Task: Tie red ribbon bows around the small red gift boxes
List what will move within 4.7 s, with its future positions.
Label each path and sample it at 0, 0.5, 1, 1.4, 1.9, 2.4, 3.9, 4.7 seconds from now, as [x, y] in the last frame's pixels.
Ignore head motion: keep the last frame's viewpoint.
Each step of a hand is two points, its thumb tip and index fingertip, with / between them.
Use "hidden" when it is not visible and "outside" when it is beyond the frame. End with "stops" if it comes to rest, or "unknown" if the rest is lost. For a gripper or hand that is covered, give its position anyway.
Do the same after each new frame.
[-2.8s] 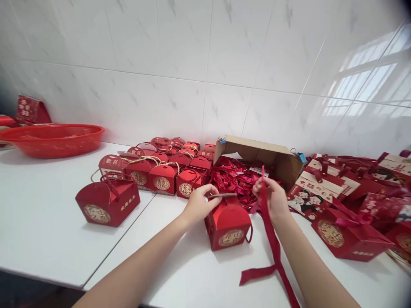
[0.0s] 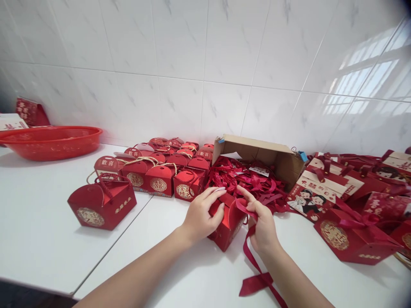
small red gift box: [225, 223] [222, 218] [223, 218] [223, 229] [222, 231] [221, 232] [218, 237] [218, 237]
red satin ribbon: [247, 246] [246, 245] [246, 244] [244, 245] [242, 244] [243, 248] [224, 205] [221, 205]
left hand: [221, 205]/[229, 192] [217, 201]/[221, 184] [218, 204]/[224, 186] [221, 205]/[230, 201] [224, 207]/[228, 205] [218, 197]/[222, 196] [216, 200]/[221, 192] [216, 193]/[217, 200]
right hand: [246, 207]/[239, 190] [246, 208]/[238, 191] [245, 207]/[237, 195] [236, 207]/[235, 217] [230, 206]/[233, 222] [230, 207]/[234, 194] [227, 213]/[223, 211] [228, 211]/[221, 208]

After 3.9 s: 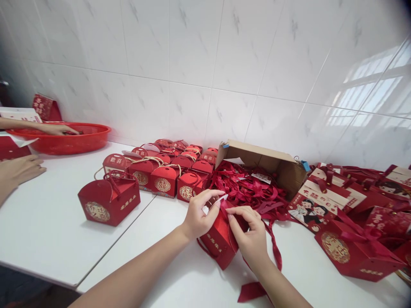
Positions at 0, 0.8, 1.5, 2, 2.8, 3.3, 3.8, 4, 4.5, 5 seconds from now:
small red gift box: [219, 240] [219, 240] [219, 240] [218, 240] [218, 237] [225, 240] [217, 254] [222, 243] [220, 246] [220, 246]
red satin ribbon: [227, 208] [224, 208] [224, 207] [223, 206] [220, 205] [216, 209] [225, 224] [225, 223] [223, 221] [229, 218]
left hand: [219, 203]/[225, 195] [219, 196]/[220, 203] [223, 199]/[219, 202] [223, 200]/[219, 205] [219, 200]/[216, 205] [212, 210]/[213, 214] [170, 234]/[171, 236] [147, 226]/[148, 228] [181, 272]/[194, 251] [187, 235]/[189, 208]
right hand: [230, 216]/[225, 214] [231, 215]/[224, 211] [230, 215]/[224, 211] [232, 215]/[227, 214] [232, 218]/[223, 217] [232, 224]/[225, 231] [240, 248]/[233, 243] [253, 299]/[243, 283] [257, 286]/[254, 285] [271, 264]/[257, 250]

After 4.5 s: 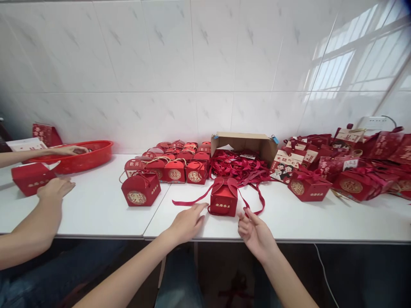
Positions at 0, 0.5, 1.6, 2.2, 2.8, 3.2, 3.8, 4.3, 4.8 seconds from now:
small red gift box: [223, 198] [223, 198] [224, 198] [224, 199] [227, 200] [229, 203] [225, 213] stops
red satin ribbon: [222, 184] [226, 183] [232, 181] [230, 182] [231, 181] [231, 182] [226, 189] stops
left hand: [202, 215]/[208, 207] [201, 198]/[198, 184] [202, 168]/[198, 168] [203, 165]/[202, 166] [217, 142]/[217, 141] [222, 135]/[223, 136] [212, 139]/[215, 139] [217, 134]/[221, 138] [217, 133]/[219, 137]
right hand: [246, 211]/[244, 210] [253, 200]/[246, 197] [267, 175]/[270, 174] [268, 166]/[271, 164] [253, 143]/[252, 140] [247, 135]/[244, 137] [247, 136]/[246, 137] [244, 135]/[243, 138] [253, 135]/[248, 139]

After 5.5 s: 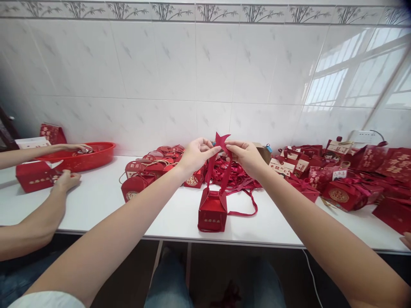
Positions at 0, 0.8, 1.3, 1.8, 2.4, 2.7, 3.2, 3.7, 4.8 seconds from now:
red satin ribbon: [216, 187] [212, 171] [216, 169] [211, 197] [211, 199] [212, 201] [216, 195] [216, 194] [211, 193]
left hand: [224, 148]/[214, 149] [215, 150]/[216, 152] [201, 163]/[199, 153] [189, 195]/[187, 191] [208, 198]/[198, 196] [207, 200]/[197, 198] [219, 187]/[217, 188] [218, 185]/[215, 187] [211, 192]/[201, 196]
right hand: [225, 145]/[224, 145] [226, 160]/[219, 162] [243, 165]/[242, 168] [250, 197]/[249, 193] [220, 196]/[231, 207] [228, 198]/[238, 207] [220, 195]/[217, 189] [216, 192]/[216, 195] [217, 192]/[214, 194]

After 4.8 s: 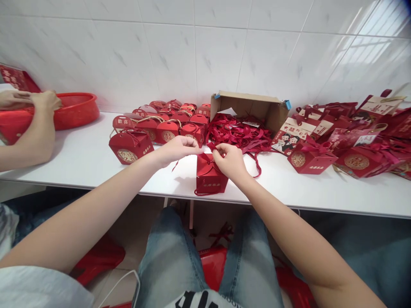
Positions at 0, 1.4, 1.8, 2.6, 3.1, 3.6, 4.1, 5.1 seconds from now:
left hand: [207, 151]/[195, 155] [208, 130]/[208, 138] [211, 148]/[210, 149] [214, 148]/[211, 144] [216, 154]/[212, 152] [215, 156]/[211, 153] [212, 153]/[209, 149] [215, 154]/[211, 153]
right hand: [216, 152]/[211, 155] [214, 150]/[213, 162] [214, 149]/[211, 162] [213, 148]/[213, 163] [214, 149]/[219, 164] [214, 150]/[219, 165] [212, 148]/[217, 163] [215, 154]/[216, 158]

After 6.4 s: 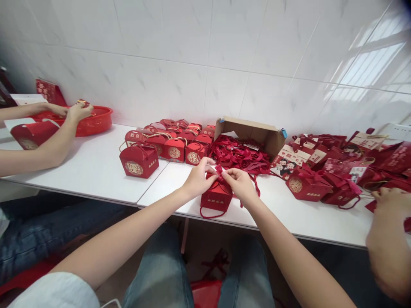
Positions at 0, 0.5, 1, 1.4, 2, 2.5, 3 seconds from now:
red satin ribbon: [219, 172] [219, 175] [222, 176] [219, 179] [219, 181] [214, 183] [216, 186]
left hand: [216, 176]/[216, 168] [220, 179]/[220, 178] [219, 179]/[220, 179] [214, 180]/[216, 181] [214, 180]/[217, 179] [210, 178]/[217, 180] [214, 178]/[214, 178]
right hand: [221, 172]/[221, 177] [220, 175]/[224, 174] [228, 178]/[228, 174] [227, 181]/[221, 177] [224, 178]/[219, 169] [228, 183]/[211, 182] [232, 188]/[212, 194]

